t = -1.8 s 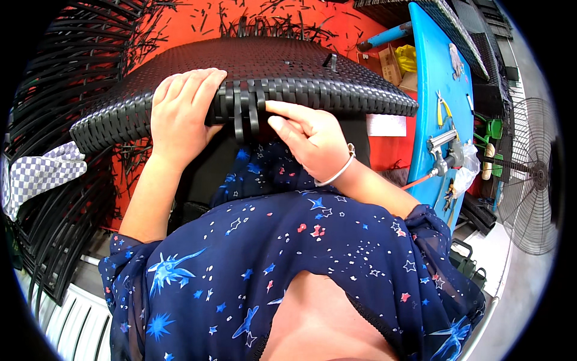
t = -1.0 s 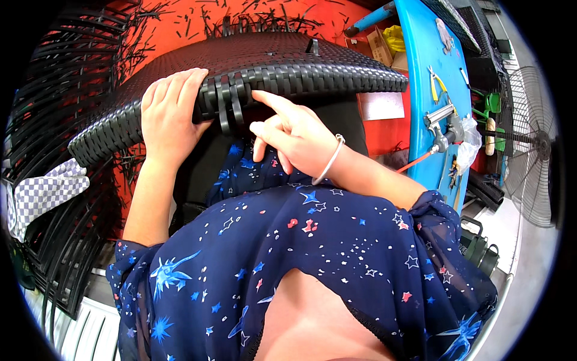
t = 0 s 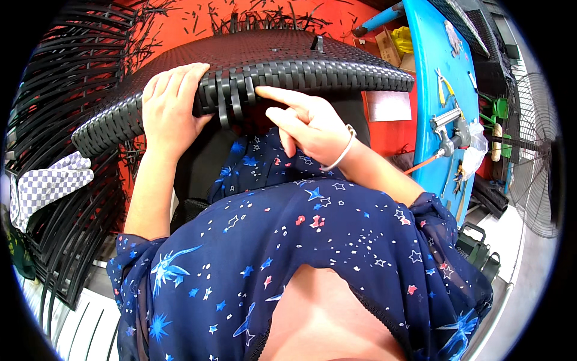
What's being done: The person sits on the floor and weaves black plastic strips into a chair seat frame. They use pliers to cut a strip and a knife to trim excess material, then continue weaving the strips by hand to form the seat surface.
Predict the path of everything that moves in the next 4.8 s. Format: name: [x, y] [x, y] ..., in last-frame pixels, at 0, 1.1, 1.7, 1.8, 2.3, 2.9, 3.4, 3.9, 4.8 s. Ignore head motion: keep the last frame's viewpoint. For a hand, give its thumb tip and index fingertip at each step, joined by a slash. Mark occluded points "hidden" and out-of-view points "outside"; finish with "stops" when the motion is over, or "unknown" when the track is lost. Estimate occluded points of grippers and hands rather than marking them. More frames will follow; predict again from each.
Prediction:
black woven chair seat panel: [242, 65] [248, 62] [242, 61] [240, 62] [242, 64] [255, 58] stops
left hand: [203, 109]/[207, 66] [201, 107]/[207, 67] [203, 103]/[205, 67] [203, 103]/[204, 67] [202, 105]/[204, 65] [197, 107]/[204, 64] [199, 106]/[203, 63] [199, 109]/[204, 65] [207, 96]/[220, 59]
right hand: [271, 114]/[258, 93] [260, 97]/[251, 96] [268, 102]/[250, 100] [267, 103]/[248, 101] [274, 118]/[265, 95] [265, 115]/[275, 82] [256, 104]/[256, 82] [250, 103]/[244, 103] [268, 83]/[262, 92]

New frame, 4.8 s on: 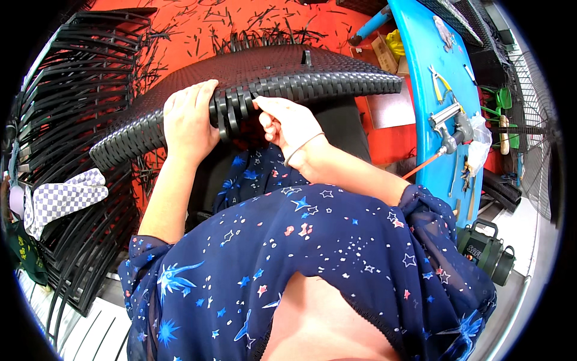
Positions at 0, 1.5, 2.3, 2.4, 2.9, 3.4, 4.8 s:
black woven chair seat panel: [245, 76] [240, 80] [241, 80] [239, 79] [234, 83] [243, 80] [240, 80]
right hand: [260, 99]/[255, 108] [267, 120]/[256, 118] [257, 121]/[258, 103] [259, 112]/[257, 105] [274, 117]/[264, 114] [273, 125]/[270, 100] [271, 134]/[265, 119]

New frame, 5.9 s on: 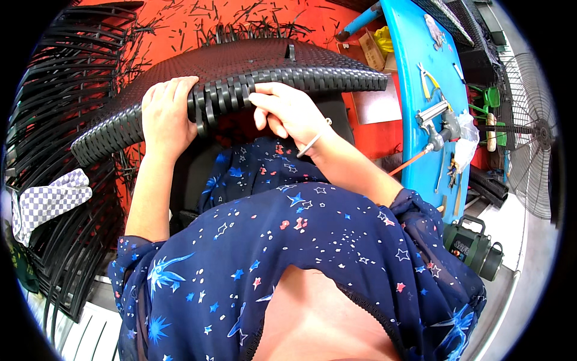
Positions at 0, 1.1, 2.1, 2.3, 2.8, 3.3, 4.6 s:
black woven chair seat panel: [230, 71] [223, 68] [214, 68] [220, 65] [220, 70] [214, 70] [211, 73]
left hand: [186, 108]/[194, 79] [167, 102]/[177, 73] [176, 101]/[177, 75] [180, 101]/[176, 75] [171, 106]/[174, 78] stops
right hand: [253, 98]/[248, 95] [256, 133]/[252, 91] [241, 110]/[242, 104] [243, 107]/[236, 107] [251, 125]/[236, 119] [250, 118]/[254, 85] [240, 105]/[252, 120]

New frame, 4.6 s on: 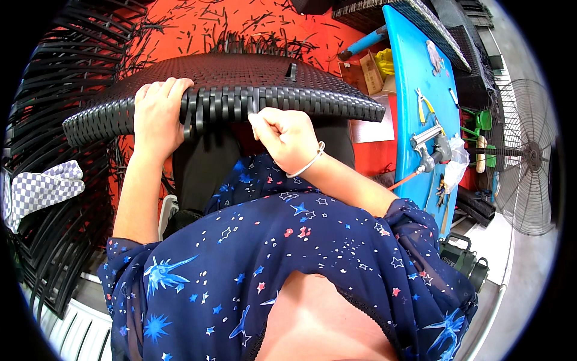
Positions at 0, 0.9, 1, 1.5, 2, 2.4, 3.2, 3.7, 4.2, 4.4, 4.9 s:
black woven chair seat panel: [225, 83] [232, 82] [231, 81] [237, 79] [238, 80] [234, 82] [239, 79] [236, 81] [237, 81] [238, 81] [261, 75]
left hand: [180, 110]/[188, 84] [174, 106]/[192, 79] [183, 110]/[191, 78] [183, 111]/[190, 79] [178, 112]/[190, 80] [172, 112]/[187, 80] [175, 111]/[191, 79] [178, 115]/[191, 80] [175, 119]/[186, 84] [174, 122]/[183, 86] [164, 114]/[168, 73]
right hand: [253, 119]/[262, 134] [269, 121]/[268, 103] [277, 106]/[265, 100] [272, 111]/[264, 114] [276, 98]/[265, 111] [257, 114]/[266, 128] [274, 125]/[270, 104] [283, 104]/[270, 112] [260, 111]/[262, 126] [260, 114]/[262, 129] [270, 119]/[261, 106]

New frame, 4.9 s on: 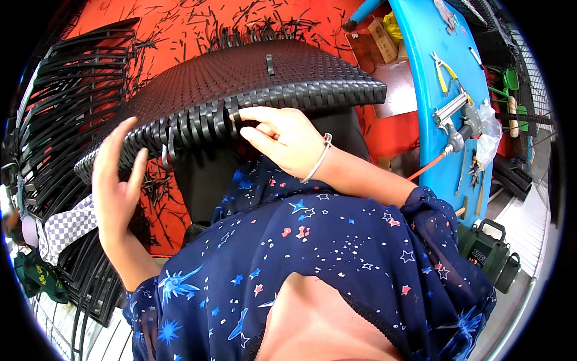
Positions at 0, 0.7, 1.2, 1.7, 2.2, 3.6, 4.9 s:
black woven chair seat panel: [227, 87] [224, 91] [218, 90] [226, 91] [228, 86] [221, 87] [240, 93]
left hand: [144, 155]/[134, 119] [237, 128]/[225, 102] [236, 127]/[237, 102] [235, 127]/[235, 104] [239, 127]/[236, 103] [233, 124]/[233, 97] [232, 121]/[227, 110]
right hand: [248, 132]/[237, 120] [263, 142]/[254, 110] [256, 151]/[259, 123] [241, 147]/[253, 112] [250, 119]/[241, 113] [242, 136]/[247, 132] [278, 86]/[280, 74]

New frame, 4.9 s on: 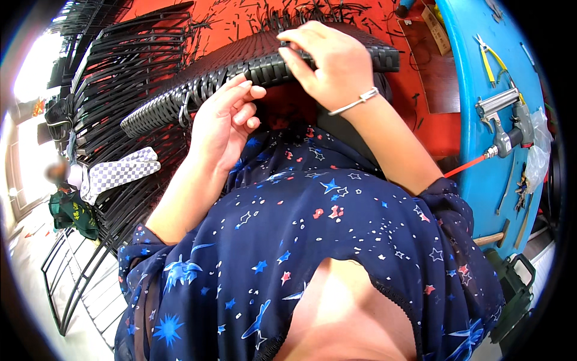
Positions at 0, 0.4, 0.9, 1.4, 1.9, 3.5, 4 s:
black woven chair seat panel: [252, 60] [254, 59] [249, 61] [242, 63] stops
left hand: [244, 84]/[248, 76] [258, 94]/[259, 84] [263, 84]/[272, 82] [255, 96]/[269, 98] [275, 115]/[268, 85] [261, 91]/[254, 57] [261, 91]/[254, 58]
right hand: [285, 52]/[287, 42] [275, 53]/[286, 51] [278, 51]/[292, 53] [280, 47]/[295, 52] [295, 97]/[291, 84] [273, 86]/[269, 83] [271, 113]/[278, 87]

